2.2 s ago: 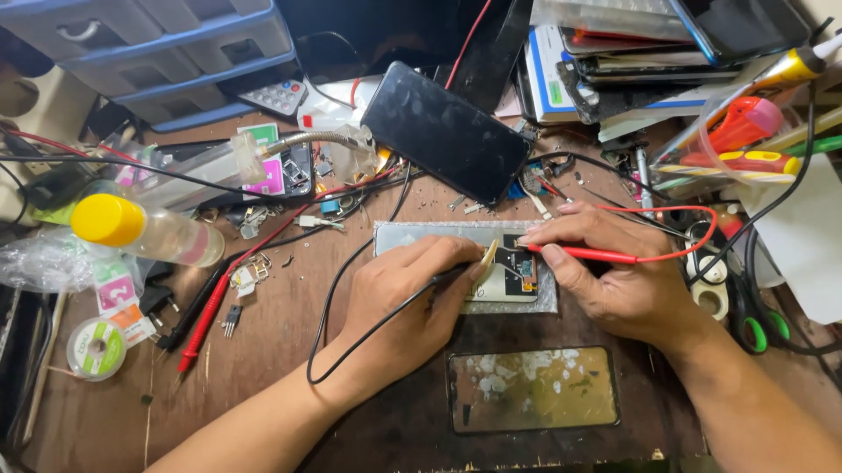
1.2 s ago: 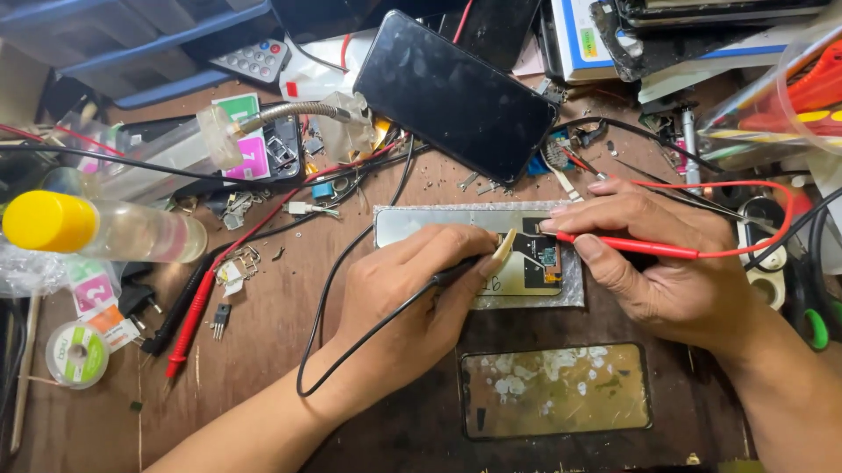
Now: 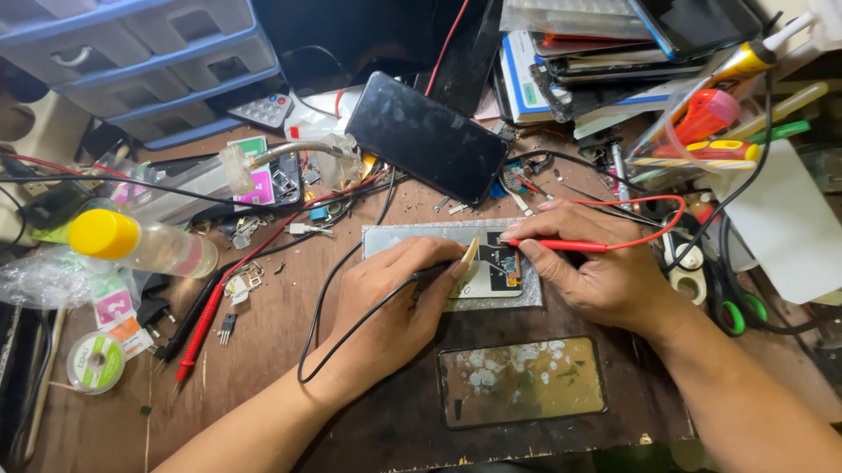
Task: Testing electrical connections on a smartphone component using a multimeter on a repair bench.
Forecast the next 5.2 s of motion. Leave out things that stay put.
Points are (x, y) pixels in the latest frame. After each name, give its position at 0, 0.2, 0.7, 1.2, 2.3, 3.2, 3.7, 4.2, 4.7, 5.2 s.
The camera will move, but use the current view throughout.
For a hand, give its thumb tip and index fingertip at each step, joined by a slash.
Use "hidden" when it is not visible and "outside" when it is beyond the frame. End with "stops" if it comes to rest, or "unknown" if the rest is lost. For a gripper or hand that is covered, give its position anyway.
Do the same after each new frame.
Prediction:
red multimeter probe: (563, 246) (562, 246) (558, 247) (563, 248) (550, 273) (539, 272) stops
right hand: (526, 243)/(512, 236) (526, 244)/(512, 236) (525, 248)/(514, 237) (525, 248)/(513, 237) (504, 278)/(493, 259) (499, 271)/(488, 263) stops

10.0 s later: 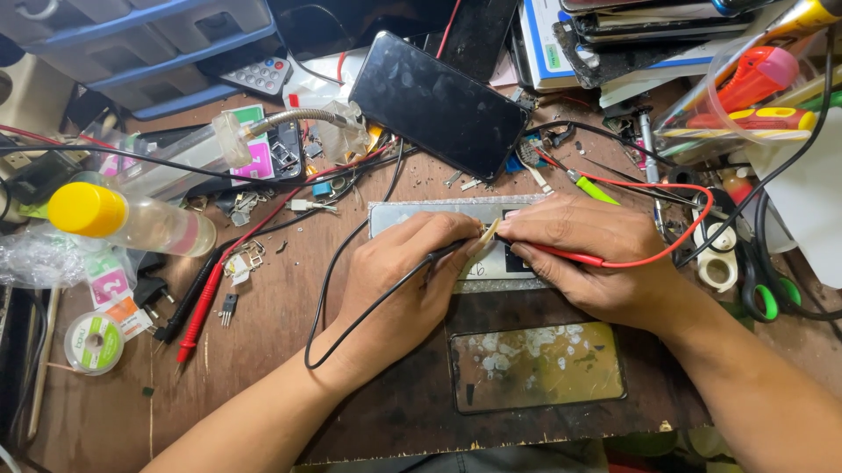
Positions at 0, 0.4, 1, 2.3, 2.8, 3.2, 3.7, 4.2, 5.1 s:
red multimeter probe: (563, 254) (563, 253) (563, 251) (560, 252) (563, 254) (580, 250) (603, 235) (596, 237) (583, 243)
black multimeter probe: (447, 250) (446, 251) (448, 253) (445, 254) (447, 255) (445, 252) (436, 254) (445, 310) (467, 241)
phone display panel with flex cable: (491, 260) (491, 260) (491, 260) (491, 260) (491, 260) (491, 260) (491, 260) (480, 226) (493, 255)
left hand: (473, 241)/(474, 240) (470, 240)/(474, 239) (472, 241)/(478, 241) (479, 242)/(481, 239) (474, 243)/(479, 239) (470, 240)/(478, 235) (468, 239)/(471, 234) (497, 274)/(500, 261) (495, 232)/(500, 225)
right hand: (518, 247)/(503, 235) (520, 247)/(502, 234) (520, 246)/(503, 233) (518, 247)/(507, 234) (518, 246)/(503, 234) (530, 244)/(514, 228) (559, 229)/(544, 218) (554, 231)/(537, 220) (541, 238)/(527, 230)

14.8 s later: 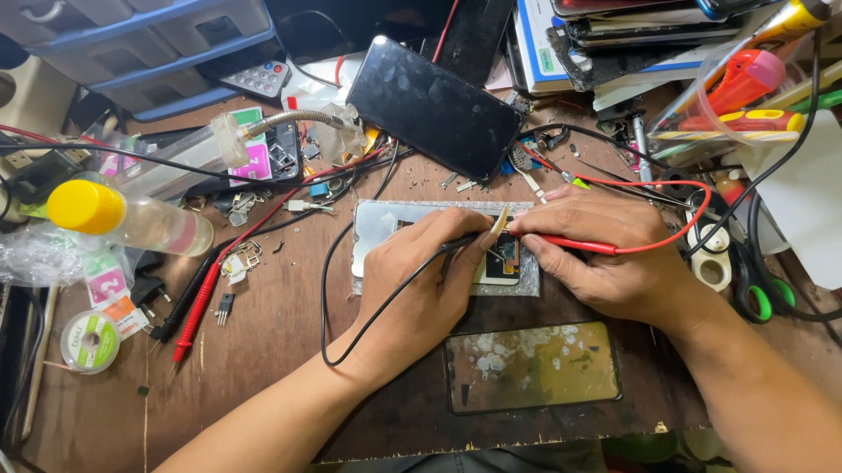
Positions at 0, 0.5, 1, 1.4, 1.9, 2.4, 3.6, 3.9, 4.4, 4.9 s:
red multimeter probe: (574, 244) (573, 243) (572, 244) (569, 243) (564, 243) (567, 244) (557, 251) (563, 252) (595, 252) (588, 245)
black multimeter probe: (460, 243) (462, 243) (461, 245) (459, 246) (454, 244) (450, 244) (402, 224) (403, 219) (420, 230) (403, 221)
phone display panel with flex cable: (485, 264) (485, 264) (485, 264) (485, 264) (485, 264) (485, 264) (465, 257) stops
left hand: (487, 234)/(485, 235) (486, 235)/(485, 237) (488, 234)/(484, 236) (490, 237)/(486, 236) (483, 235)/(487, 235) (481, 236)/(485, 233) (442, 216)/(450, 213) (439, 212)/(443, 215) (457, 228)/(452, 224) (440, 215)/(442, 212)
right hand: (528, 239)/(514, 228) (528, 240)/(515, 227) (526, 237)/(515, 227) (526, 239)/(515, 227) (527, 237)/(515, 227) (528, 240)/(516, 227) (504, 291)/(498, 212) (508, 292)/(500, 211) (540, 254)/(524, 231) (541, 239)/(532, 223)

